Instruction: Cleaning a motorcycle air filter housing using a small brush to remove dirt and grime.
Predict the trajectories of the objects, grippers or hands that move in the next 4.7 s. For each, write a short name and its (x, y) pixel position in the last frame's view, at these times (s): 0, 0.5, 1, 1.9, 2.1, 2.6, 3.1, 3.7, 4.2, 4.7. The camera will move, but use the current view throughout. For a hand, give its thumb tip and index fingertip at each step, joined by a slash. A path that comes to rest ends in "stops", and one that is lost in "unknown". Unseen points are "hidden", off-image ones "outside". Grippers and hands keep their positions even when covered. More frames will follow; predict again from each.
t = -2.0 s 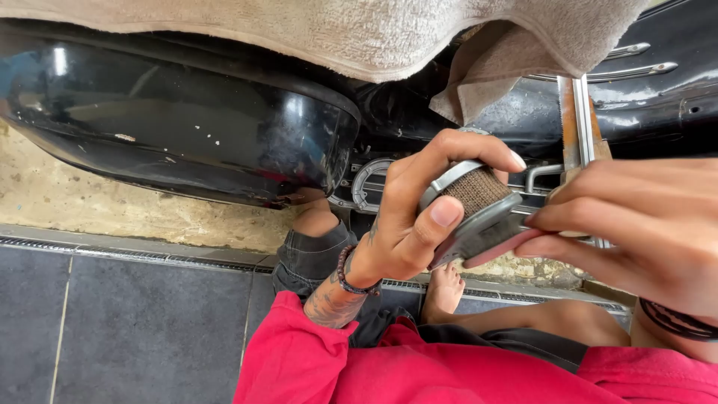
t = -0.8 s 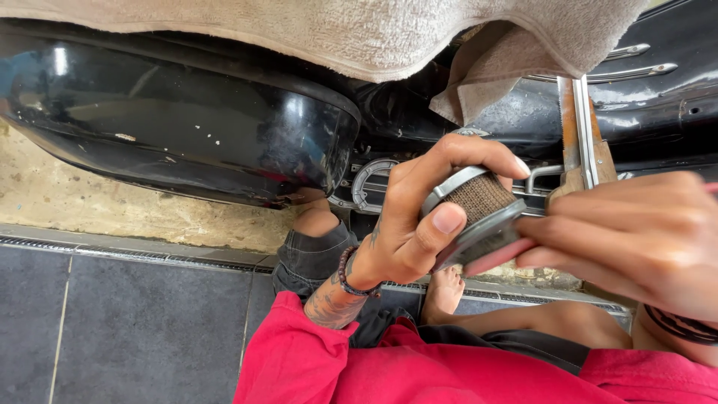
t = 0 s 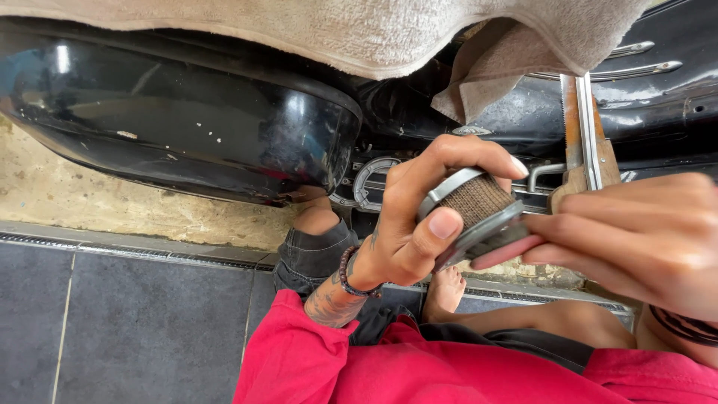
metal air filter with brown mesh: (477, 214) (479, 220) (393, 211) (415, 235) (418, 235) (428, 237) (390, 222) (397, 229) (399, 232) (390, 229)
small pink-handled brush: (523, 245) (532, 242) (486, 216) (499, 254) (520, 257) (518, 250) (518, 264) (470, 268) (473, 289) (494, 242)
left hand: (456, 216)/(509, 167) (458, 224)/(513, 177) (328, 222)/(379, 131) (372, 242)/(405, 173) (367, 245)/(403, 176) (389, 245)/(425, 180) (321, 213)/(372, 155) (333, 232)/(380, 171) (332, 238)/(376, 174) (319, 229)/(362, 168)
right hand: (535, 254)/(537, 228) (537, 269)/(556, 224) (484, 221)/(502, 203) (520, 268)/(506, 241) (546, 270)/(532, 263) (545, 265)/(534, 251) (541, 280)/(514, 260) (479, 296)/(473, 252) (481, 323)/(476, 271) (512, 262)/(501, 226)

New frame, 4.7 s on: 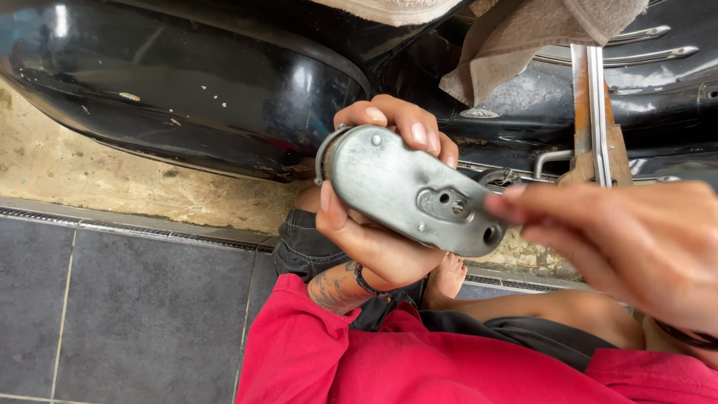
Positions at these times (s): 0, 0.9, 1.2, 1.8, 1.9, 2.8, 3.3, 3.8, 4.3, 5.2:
metal air filter with brown mesh: (404, 189) (414, 184) (418, 181) (416, 181) (417, 179) (424, 177) (418, 177) (430, 172) (458, 170) (498, 184)
small pink-handled brush: (510, 210) (523, 202) (505, 235) (506, 228) (493, 261) (499, 254) (501, 232) (495, 218) (487, 257) (549, 211)
left hand: (329, 187)/(377, 122) (339, 179)/(384, 120) (346, 174)/(392, 116) (343, 173)/(390, 116) (345, 169)/(394, 111) (353, 167)/(407, 110) (346, 166)/(399, 109) (378, 159)/(438, 104) (426, 146)/(479, 100) (482, 188)/(527, 132)
right hand: (528, 231)/(519, 191) (535, 223)/(521, 176) (528, 267)/(504, 222) (528, 244)/(508, 211) (520, 279)/(495, 241) (515, 280)/(502, 237) (527, 251)/(501, 229) (515, 235)/(501, 204) (519, 272)/(496, 254) (537, 228)/(546, 189)

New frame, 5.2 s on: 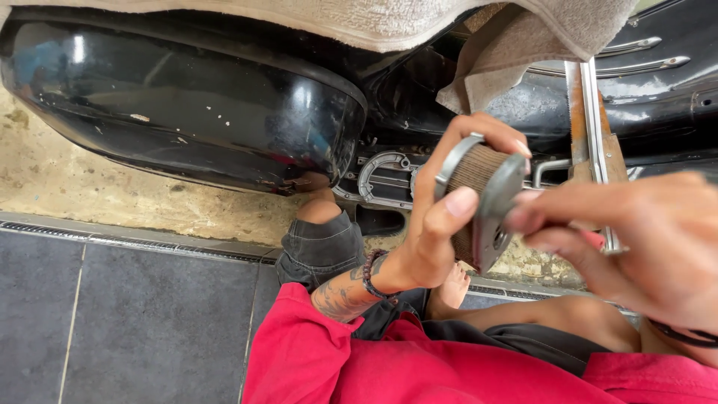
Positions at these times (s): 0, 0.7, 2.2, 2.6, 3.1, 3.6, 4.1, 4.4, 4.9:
metal air filter with brown mesh: (486, 200) (466, 195) (487, 206) (494, 217) (477, 202) (480, 208) (467, 201) (459, 198) (453, 208)
small pink-handled brush: (538, 224) (548, 191) (560, 200) (534, 229) (540, 217) (569, 189) (542, 222) (531, 230) (498, 220)
left hand: (469, 204)/(513, 150) (445, 196)/(474, 110) (475, 213)/(504, 165) (469, 207)/(512, 169) (459, 198)/(498, 164) (453, 188)/(494, 155) (443, 197)/(482, 159) (432, 191)/(471, 153) (424, 209)/(457, 139)
right hand: (528, 241)/(535, 204) (501, 277)/(482, 232) (464, 289)/(489, 245) (571, 247)/(536, 204) (463, 279)/(484, 240) (552, 208)/(523, 184) (460, 283)/(475, 241) (481, 271)/(474, 242) (478, 271)/(499, 224)

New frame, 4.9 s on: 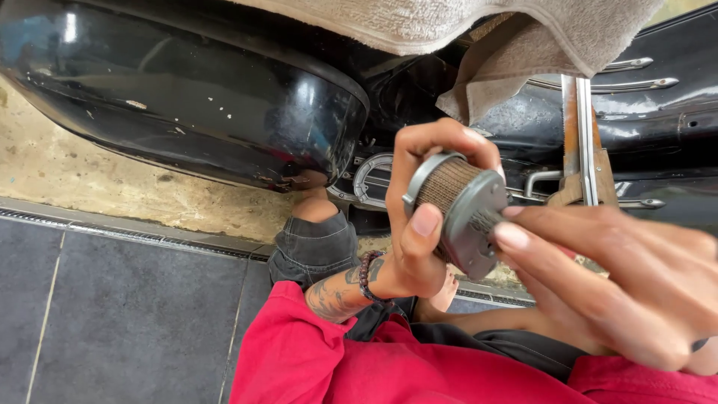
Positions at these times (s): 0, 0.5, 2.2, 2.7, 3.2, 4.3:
metal air filter with brown mesh: (460, 213) (450, 213) hidden hidden (278, 386) (463, 207)
small pink-handled brush: (501, 227) (491, 221) (627, 220) (554, 214) (568, 229) (519, 147)
right hand: (478, 276)/(504, 231) (503, 237)/(505, 217) (624, 246)/(592, 237) (565, 236)/(571, 193) (571, 264)/(587, 210) (492, 149)/(464, 155)

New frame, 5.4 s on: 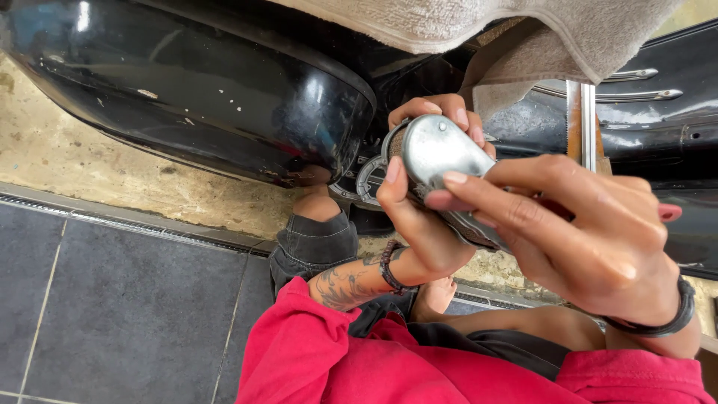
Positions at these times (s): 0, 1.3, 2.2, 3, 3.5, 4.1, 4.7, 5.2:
metal air filter with brown mesh: (440, 164) (437, 189) (443, 201) (441, 204) (439, 190) (454, 194) stops
small pink-handled brush: (538, 204) (519, 229) (497, 200) (462, 185) (513, 238) (478, 221) (496, 202) (536, 205)
left hand: (401, 165)/(436, 114) (400, 200)/(429, 140) (402, 202)/(430, 142) (384, 213)/(420, 150) (401, 203)/(432, 140) (413, 198)/(444, 137) (426, 200)/(453, 137) (415, 196)/(447, 133)
right hand: (482, 205)/(457, 185) (455, 259)/(461, 230) (491, 180)/(481, 178) (492, 177)/(478, 179) (437, 300)/(459, 239) (524, 220)/(495, 219) (526, 226)/(512, 191) (523, 199)/(534, 162)

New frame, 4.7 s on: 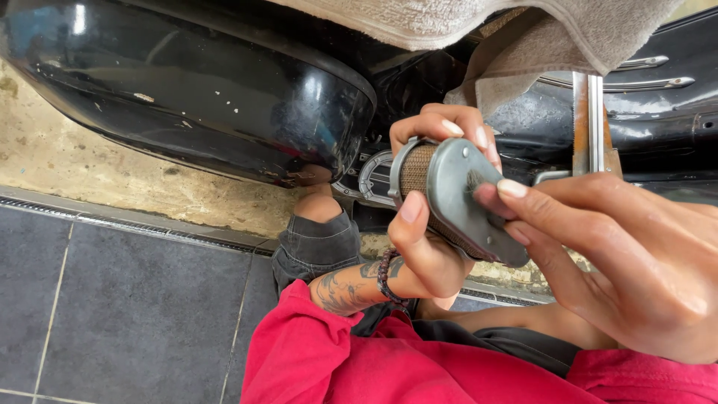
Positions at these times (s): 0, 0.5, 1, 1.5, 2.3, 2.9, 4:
metal air filter with brown mesh: (458, 195) (458, 194) (466, 203) (469, 202) (470, 199) (484, 201) (501, 205)
small pink-handled brush: (498, 202) (540, 205) (548, 207) (546, 214) (494, 238) (555, 190) (564, 190)
left hand: (425, 203)/(453, 136) (413, 199)/(447, 133) (434, 211)/(467, 146) (442, 212)/(470, 143) (458, 210)/(479, 140) (467, 210)/(497, 141) (497, 226)/(529, 155)
right hand: (529, 226)/(516, 191) (527, 199)/(538, 161) (532, 207)/(549, 167) (529, 224)/(543, 179) (522, 239)/(508, 224) (541, 222)/(519, 211) (539, 215)/(552, 212)

